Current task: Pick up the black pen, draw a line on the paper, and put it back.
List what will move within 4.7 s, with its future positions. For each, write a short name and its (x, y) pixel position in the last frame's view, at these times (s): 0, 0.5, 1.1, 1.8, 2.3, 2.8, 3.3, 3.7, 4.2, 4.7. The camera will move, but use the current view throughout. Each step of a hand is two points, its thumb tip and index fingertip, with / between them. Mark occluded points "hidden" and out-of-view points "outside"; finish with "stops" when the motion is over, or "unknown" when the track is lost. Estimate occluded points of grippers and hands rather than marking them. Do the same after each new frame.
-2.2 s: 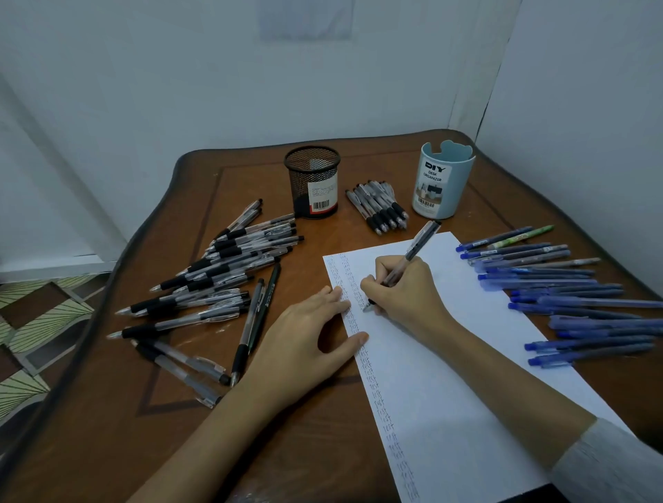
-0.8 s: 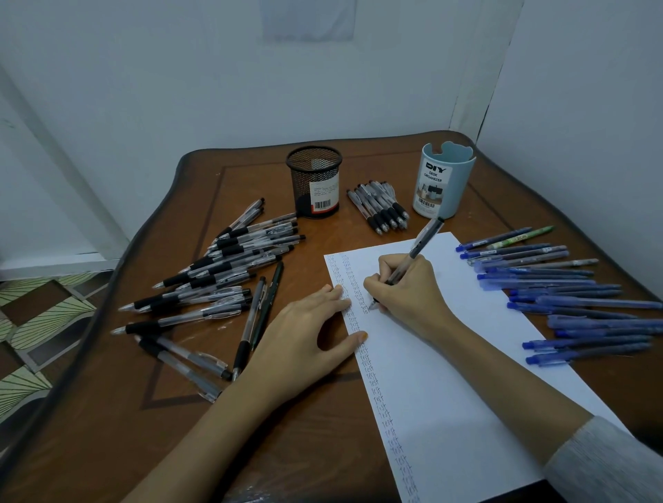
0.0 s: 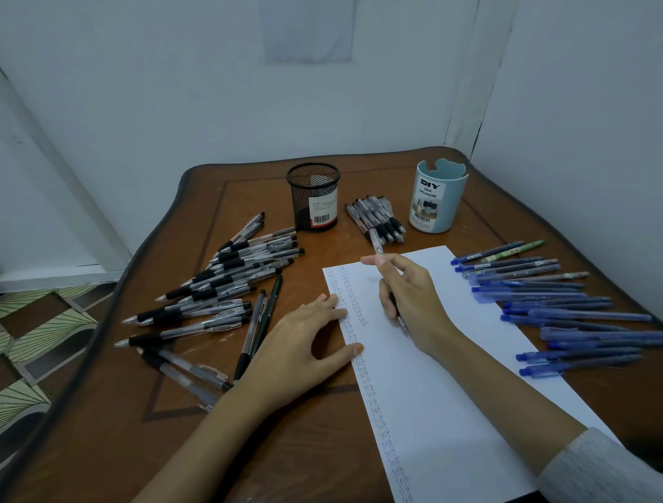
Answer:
clear pen with black grip: (387, 280) (377, 257) (385, 220) hidden hidden hidden hidden hidden hidden hidden
clear pen with black grip: hidden hidden hidden hidden (265, 257) (318, 221) (428, 264) (429, 271) (399, 256) (395, 265)
left hand: (362, 350)/(354, 301) (358, 340)/(352, 296) (360, 336)/(349, 293) (360, 336)/(350, 291) (359, 336)/(345, 287) stops
right hand: (375, 254)/(359, 259) (378, 254)/(362, 248) (381, 221)/(384, 221) (357, 266)/(351, 267) (301, 249)/(296, 243) (347, 193)/(347, 196) (426, 210)/(420, 208) (420, 227)/(394, 228) (371, 237)/(369, 272) (361, 279)/(372, 292)

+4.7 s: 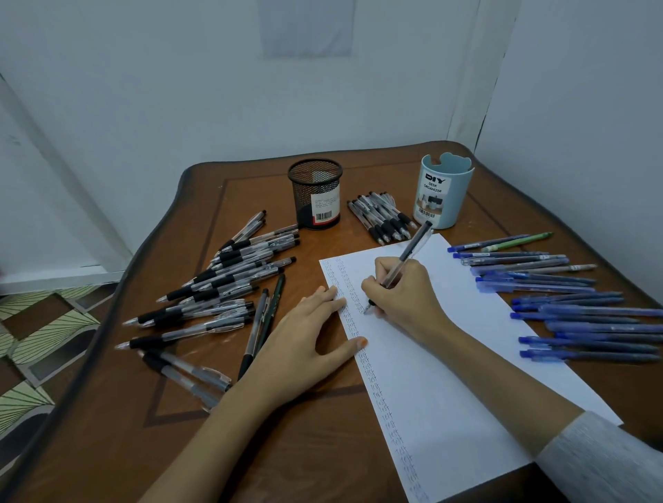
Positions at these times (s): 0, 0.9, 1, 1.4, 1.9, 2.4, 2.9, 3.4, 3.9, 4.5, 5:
clear pen with black grip: (401, 262) (402, 263) (402, 263) (402, 262) (408, 255) (390, 267) (387, 263) (400, 204) (394, 212) hidden hidden
clear pen with black grip: hidden hidden hidden hidden hidden hidden hidden hidden hidden (259, 245) (333, 210)
right hand: (365, 277)/(377, 291) (365, 280)/(379, 291) (365, 281)/(379, 292) (366, 280)/(379, 291) (369, 253)/(374, 273) (364, 255)/(366, 239) (386, 241)/(370, 249) (403, 209)/(403, 204) (387, 208)/(391, 200) (291, 240)/(286, 229) (347, 188)/(347, 186)

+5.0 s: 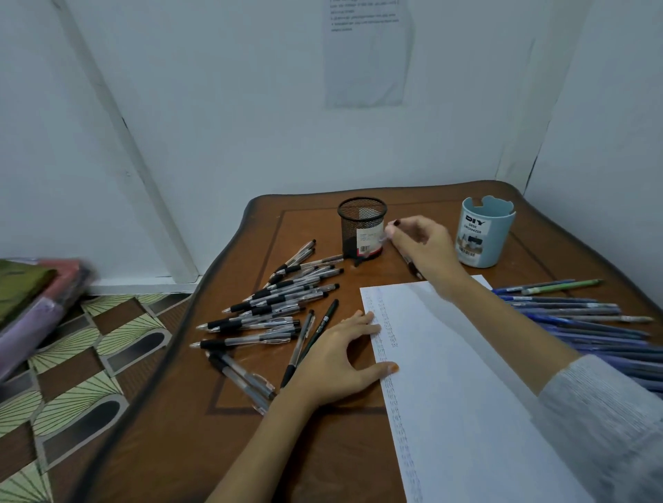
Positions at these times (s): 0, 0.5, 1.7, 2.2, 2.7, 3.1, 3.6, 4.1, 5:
clear pen with black grip: (376, 245) (467, 281) (438, 298) (435, 301) (433, 302) (440, 301) (434, 301) (445, 294) (428, 301)
right hand: (389, 226)/(390, 224) (465, 224)/(454, 235) (394, 300)/(405, 318) (402, 315)/(412, 328) (399, 317)/(409, 328) (404, 314)/(413, 326) (403, 316)/(413, 328) (409, 290)/(411, 307) (427, 288)/(406, 298)

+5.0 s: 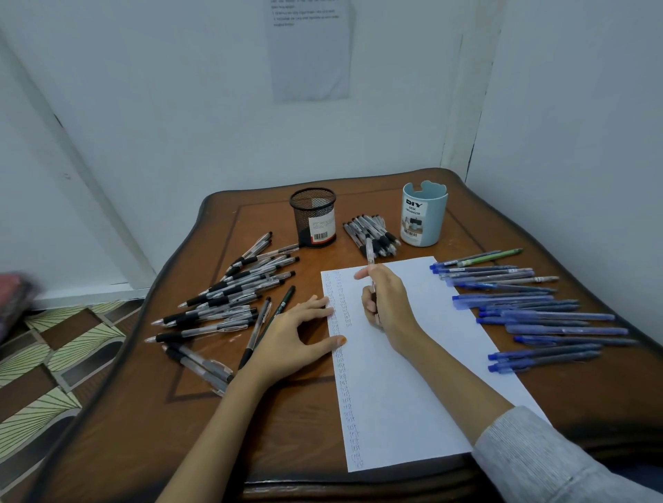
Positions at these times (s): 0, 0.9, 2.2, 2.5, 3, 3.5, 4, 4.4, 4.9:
clear pen with black grip: (373, 278) (387, 234) hidden hidden hidden hidden hidden hidden hidden
dark green-black pen: (277, 315) (277, 315) (268, 328) (288, 315) (406, 277) (385, 281) (376, 287) (379, 287) (390, 278)
left hand: (343, 338)/(337, 304) (343, 337)/(337, 301) (216, 348)/(231, 331) (228, 352)/(238, 340) (307, 359)/(313, 337) (341, 348)/(344, 323) (343, 348)/(342, 320) stops
right hand: (371, 266)/(354, 277) (385, 223)/(388, 224) (271, 323)/(259, 322) (279, 331)/(283, 320) (358, 283)/(373, 292) (339, 273)/(361, 303) (353, 299)/(358, 307) (354, 299)/(360, 307) (362, 276)/(365, 295)

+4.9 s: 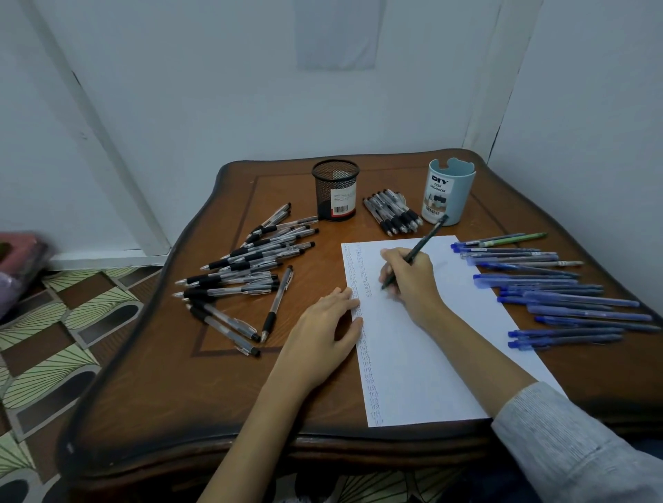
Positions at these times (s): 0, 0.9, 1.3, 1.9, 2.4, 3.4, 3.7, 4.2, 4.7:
dark green-black pen: (415, 251) outside outside outside hidden hidden hidden hidden hidden
clear pen with black grip: (277, 304) (277, 304) (277, 304) (277, 304) (277, 304) (312, 291) (366, 269) (426, 261) (415, 248)
left hand: (363, 316)/(362, 289) outside outside outside (119, 402)/(132, 383) (250, 306)/(260, 290) (298, 285)/(313, 274) (351, 291)/(358, 280) (357, 300)/(359, 280)
right hand: (384, 250)/(387, 267) outside outside outside (220, 335)/(209, 338) (302, 262)/(299, 268) (358, 210)/(361, 242) (400, 233)/(381, 225) (375, 241)/(384, 266)

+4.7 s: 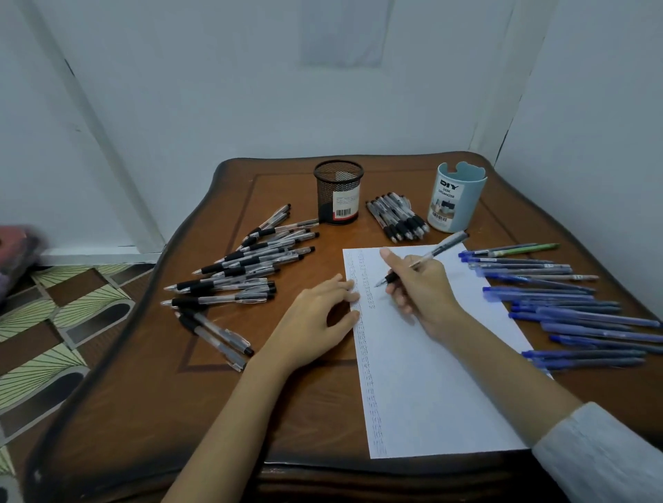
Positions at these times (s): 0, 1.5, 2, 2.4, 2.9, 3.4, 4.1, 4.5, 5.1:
clear pen with black grip: (423, 258) (416, 270) (419, 269) (419, 267) (409, 275) (404, 274) (396, 211) (398, 213) hidden
left hand: (359, 313)/(361, 290) (372, 329)/(369, 299) (379, 333)/(371, 292) (378, 332)/(372, 292) (378, 328)/(368, 289) (378, 328)/(368, 288) (369, 318)/(363, 282) (375, 324)/(364, 280) (373, 323)/(363, 282)
right hand: (380, 250)/(389, 276) (384, 282)/(397, 292) (385, 280)/(398, 290) (386, 276)/(398, 290) (402, 249)/(384, 253) (398, 250)/(386, 249) (395, 214)/(401, 209) (381, 209)/(382, 209) (315, 234)/(312, 231)

